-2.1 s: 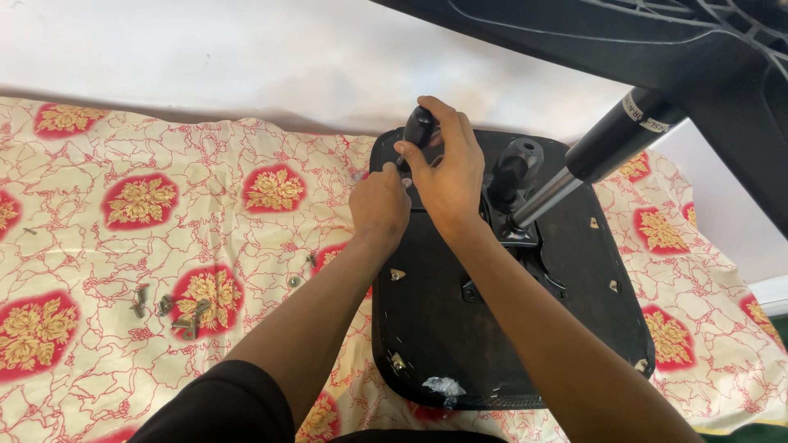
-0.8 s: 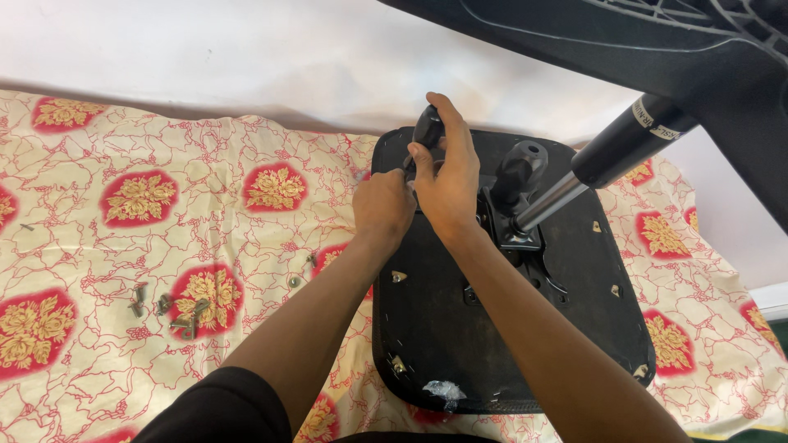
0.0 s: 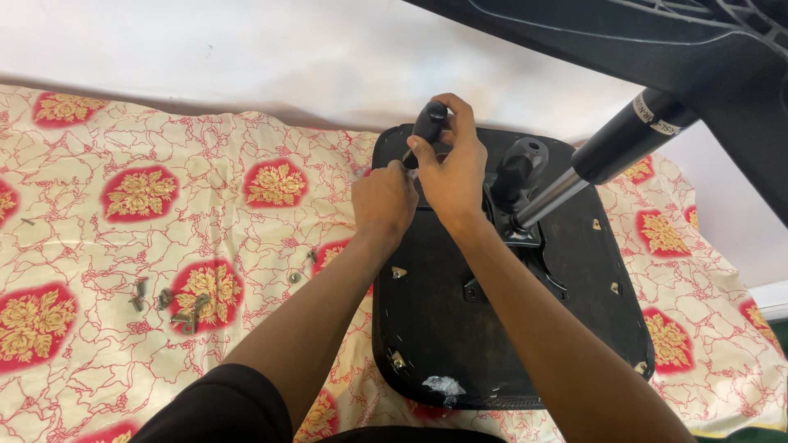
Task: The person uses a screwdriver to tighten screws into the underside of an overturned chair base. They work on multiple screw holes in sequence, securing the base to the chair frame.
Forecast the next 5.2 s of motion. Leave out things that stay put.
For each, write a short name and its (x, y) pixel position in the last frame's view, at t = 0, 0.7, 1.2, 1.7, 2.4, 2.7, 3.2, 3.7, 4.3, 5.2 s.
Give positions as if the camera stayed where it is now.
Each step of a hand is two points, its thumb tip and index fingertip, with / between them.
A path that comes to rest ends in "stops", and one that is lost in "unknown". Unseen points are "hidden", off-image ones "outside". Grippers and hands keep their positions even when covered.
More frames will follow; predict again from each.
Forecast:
left hand: (410, 170)/(400, 183) (408, 171)/(401, 176) (411, 171)/(404, 179) (407, 174)/(397, 167) (410, 172)/(400, 177) (413, 173)/(404, 179) (414, 171)/(405, 181) (409, 171)/(406, 180) (413, 171)/(404, 183) (406, 178)/(399, 189)
right hand: (412, 141)/(437, 101) (407, 146)/(427, 110) (408, 151)/(426, 120) (400, 151)/(435, 131) (403, 151)/(422, 126) (407, 152)/(432, 138) (419, 156)/(437, 125) (413, 152)/(434, 127) (409, 143)/(435, 116) (406, 147)/(435, 106)

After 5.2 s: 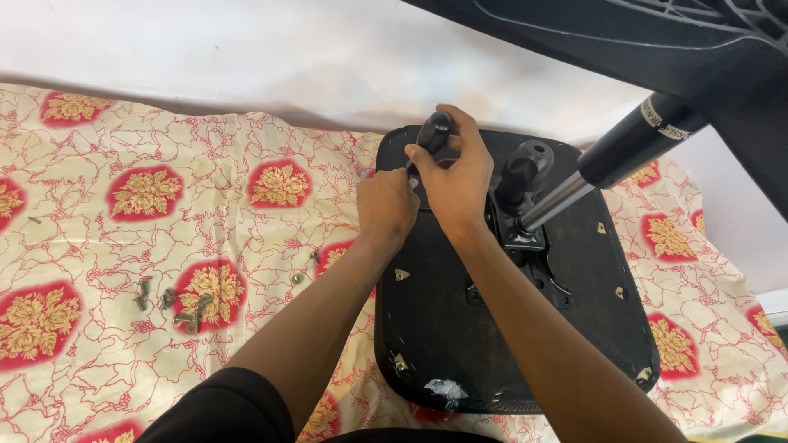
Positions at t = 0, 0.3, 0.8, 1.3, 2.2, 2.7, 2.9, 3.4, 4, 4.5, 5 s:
right hand: (411, 150)/(440, 109) (411, 150)/(431, 106) (409, 156)/(432, 123) (405, 157)/(434, 134) (411, 161)/(427, 129) (408, 161)/(430, 131) (416, 158)/(430, 124) (410, 157)/(431, 118) (408, 152)/(439, 135) (412, 156)/(440, 136) (417, 160)/(429, 126)

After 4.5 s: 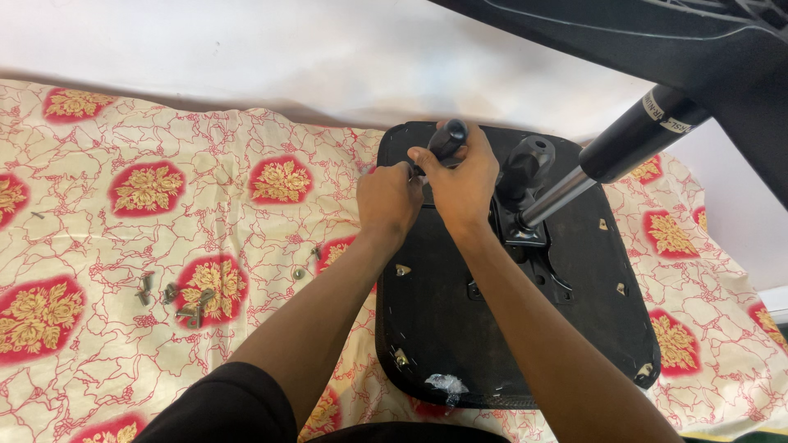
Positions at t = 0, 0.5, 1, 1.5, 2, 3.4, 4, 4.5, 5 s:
black-handled screwdriver: (442, 144) (428, 136) (429, 135) (433, 136) (432, 132) stops
left hand: (421, 174)/(411, 184) (413, 176)/(407, 186) (412, 181)/(408, 189) (414, 173)/(407, 185) (414, 186)/(403, 184) (402, 200)/(404, 193) stops
right hand: (413, 153)/(442, 133) (419, 157)/(431, 123) (415, 156)/(446, 106) (418, 144)/(451, 101) (418, 145)/(440, 98) (422, 135)/(449, 85) (421, 140)/(443, 87) (411, 135)/(442, 85) (407, 134)/(438, 91)

